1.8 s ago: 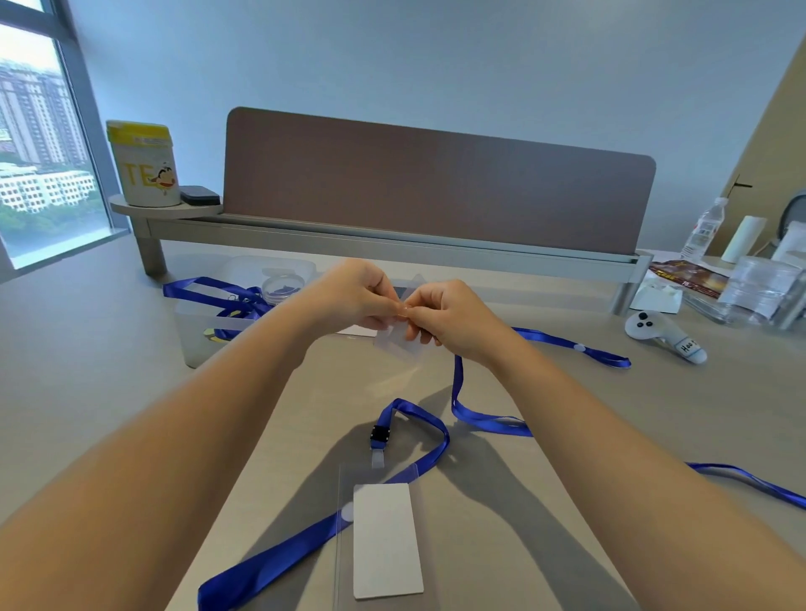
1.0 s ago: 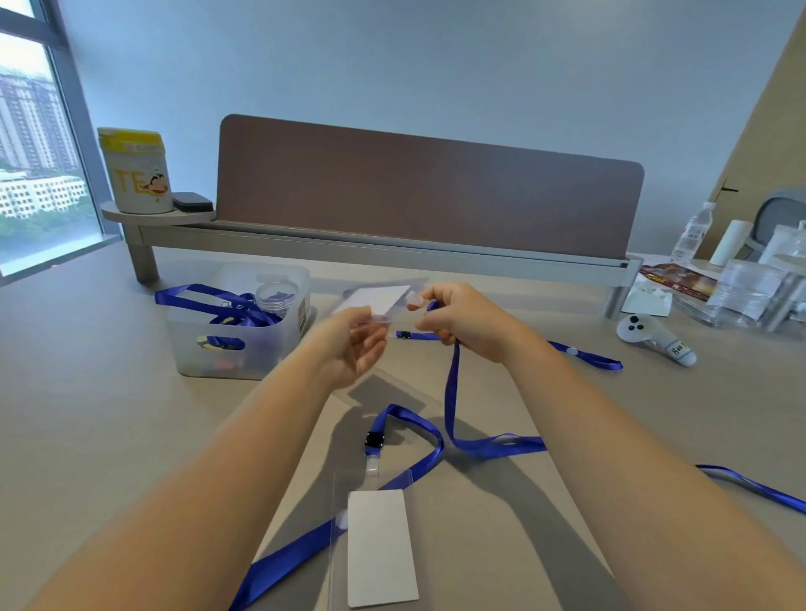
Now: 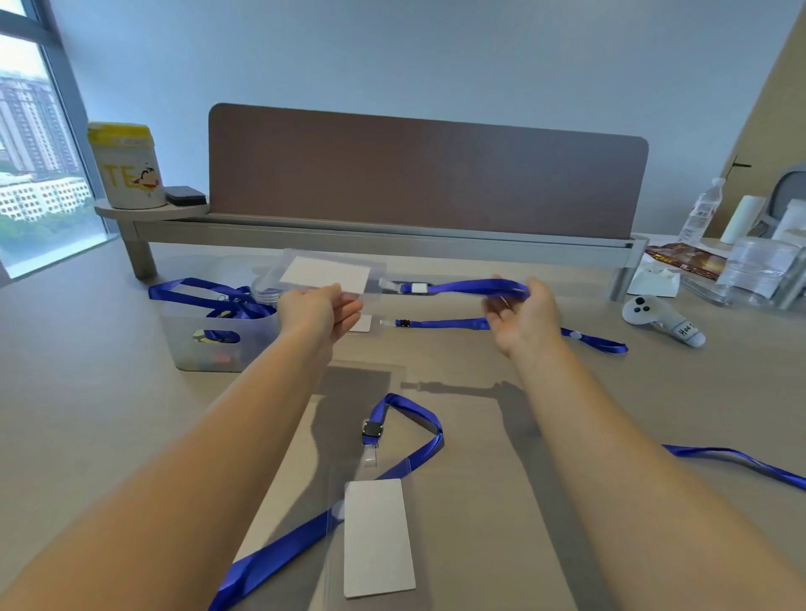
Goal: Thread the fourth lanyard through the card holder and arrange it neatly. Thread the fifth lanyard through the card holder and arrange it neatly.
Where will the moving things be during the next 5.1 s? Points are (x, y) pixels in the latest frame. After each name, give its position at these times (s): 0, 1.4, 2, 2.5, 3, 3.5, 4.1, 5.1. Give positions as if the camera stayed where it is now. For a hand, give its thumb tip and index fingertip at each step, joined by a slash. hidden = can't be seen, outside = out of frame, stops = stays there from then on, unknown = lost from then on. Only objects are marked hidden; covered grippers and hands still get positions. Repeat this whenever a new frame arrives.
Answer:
clear card holder with white card: (325, 275) (340, 348) stops
blue lanyard with silver clip: (491, 289) (500, 351) (532, 351) stops
clear card holder with white card: (378, 535) (378, 535) (376, 537) (308, 400) (290, 381) (314, 357) (353, 408) (331, 392)
blue lanyard with black clip: (403, 469) (403, 469) (406, 469) (421, 468) (419, 498) (395, 490) (379, 478) (373, 461)
left hand: (339, 286)/(345, 290) (344, 358)/(328, 362) (369, 483)/(337, 476) (337, 347)/(354, 340) (321, 325)/(352, 307) (308, 352)/(309, 355) (351, 343)/(356, 322) (348, 357)/(336, 350)
right hand: (518, 279)/(505, 276) (515, 337)/(508, 331) (420, 426)/(428, 405) (430, 427)/(433, 385) (376, 387)/(367, 389) (367, 352)/(355, 380) (362, 353)/(356, 362) (358, 330)/(350, 340)

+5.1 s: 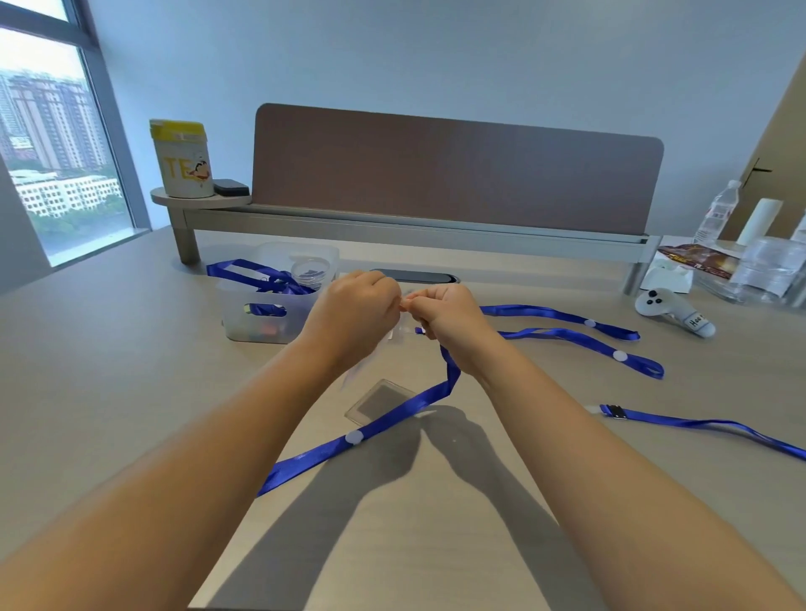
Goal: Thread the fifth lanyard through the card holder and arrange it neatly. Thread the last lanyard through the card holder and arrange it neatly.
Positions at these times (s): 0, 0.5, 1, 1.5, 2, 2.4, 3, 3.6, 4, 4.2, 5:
clear card holder with white card: (380, 346) (378, 347) (376, 349) (377, 328) (362, 285) (325, 330) (308, 339) (234, 288) (204, 252) (200, 256) (410, 319)
blue lanyard with black clip: (416, 404) (397, 392) (402, 402) (401, 395) (432, 408) (401, 405) (387, 402) (329, 259) (288, 229) (289, 279) (288, 272)
left hand: (390, 322)/(381, 315) (380, 270)/(385, 276) (381, 280)/(382, 291) (403, 311)/(395, 281) (345, 296)/(347, 268) (306, 335)/(310, 328) (288, 348)/(293, 344) (223, 285)/(224, 313) (194, 248)/(199, 267) (191, 250)/(197, 270) (398, 324)/(405, 320)
right hand: (401, 298)/(391, 308) (397, 279)/(389, 291) (390, 295)/(388, 302) (393, 280)/(393, 288) (414, 299)/(413, 310) (402, 365)/(387, 341) (400, 403)/(396, 388) (327, 240)/(334, 241) (288, 231)/(293, 223) (298, 275)/(298, 268) (519, 359)/(512, 360)

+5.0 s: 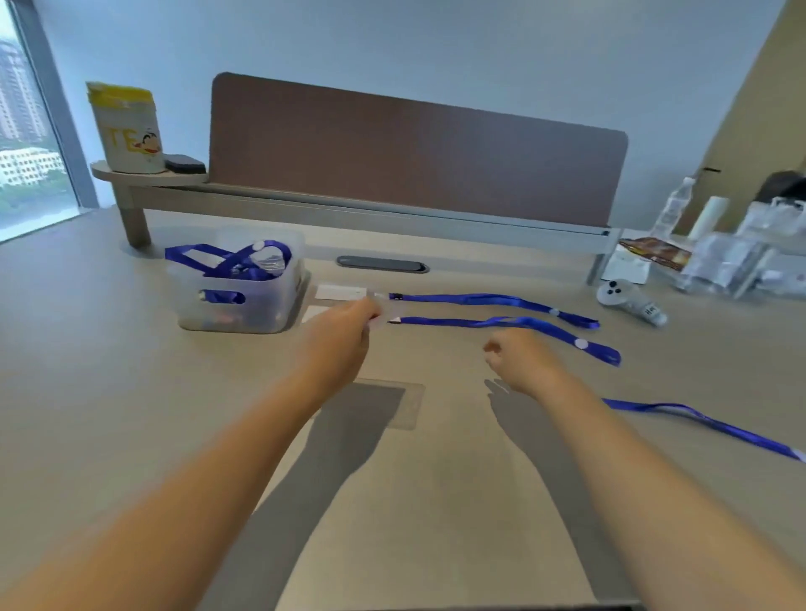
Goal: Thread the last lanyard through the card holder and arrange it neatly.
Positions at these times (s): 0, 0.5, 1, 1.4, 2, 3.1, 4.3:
clear card holder with white card: (380, 309) (455, 352) (464, 342) (435, 352) (446, 302) (408, 340) (406, 309)
blue lanyard with black clip: (699, 417) (750, 451) (707, 458) (562, 451) (523, 453) (509, 437) (483, 432)
left hand: (368, 314)/(375, 310) (453, 349)/(458, 343) (453, 323)/(472, 310) (435, 302)/(435, 285) (432, 301)/(442, 277) (415, 290)/(418, 295) (388, 312)/(414, 360)
right hand: (490, 350)/(483, 350) (563, 401)/(560, 405) (516, 332)/(506, 336) (469, 311)/(474, 328) (468, 289)/(459, 310) (424, 307)/(412, 315) (412, 322)/(420, 309)

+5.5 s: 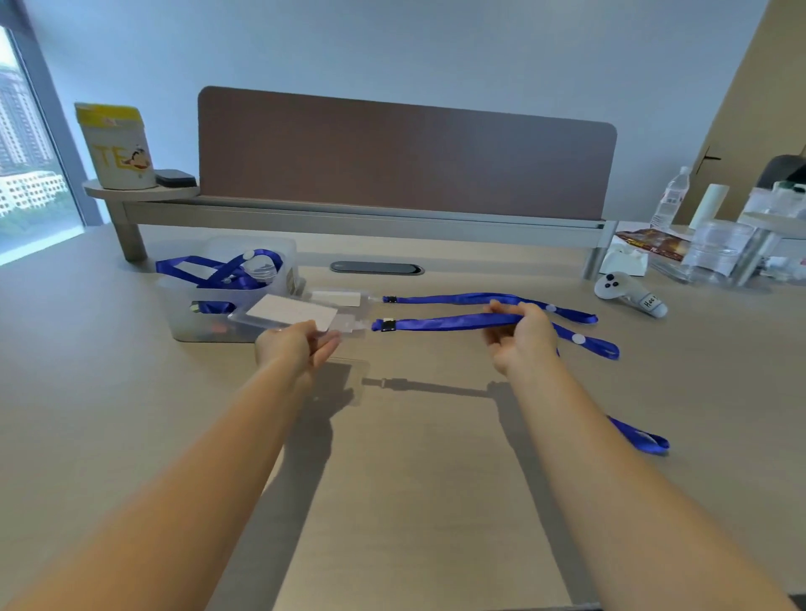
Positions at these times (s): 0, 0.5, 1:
clear card holder with white card: (292, 315) (305, 343) (315, 358)
blue lanyard with black clip: (494, 321) (529, 323) (517, 353)
left hand: (317, 325)/(319, 323) (327, 350)/(319, 354) (327, 370)/(320, 369)
right hand: (507, 309)/(502, 306) (575, 313)/(575, 308) (551, 342)/(545, 343)

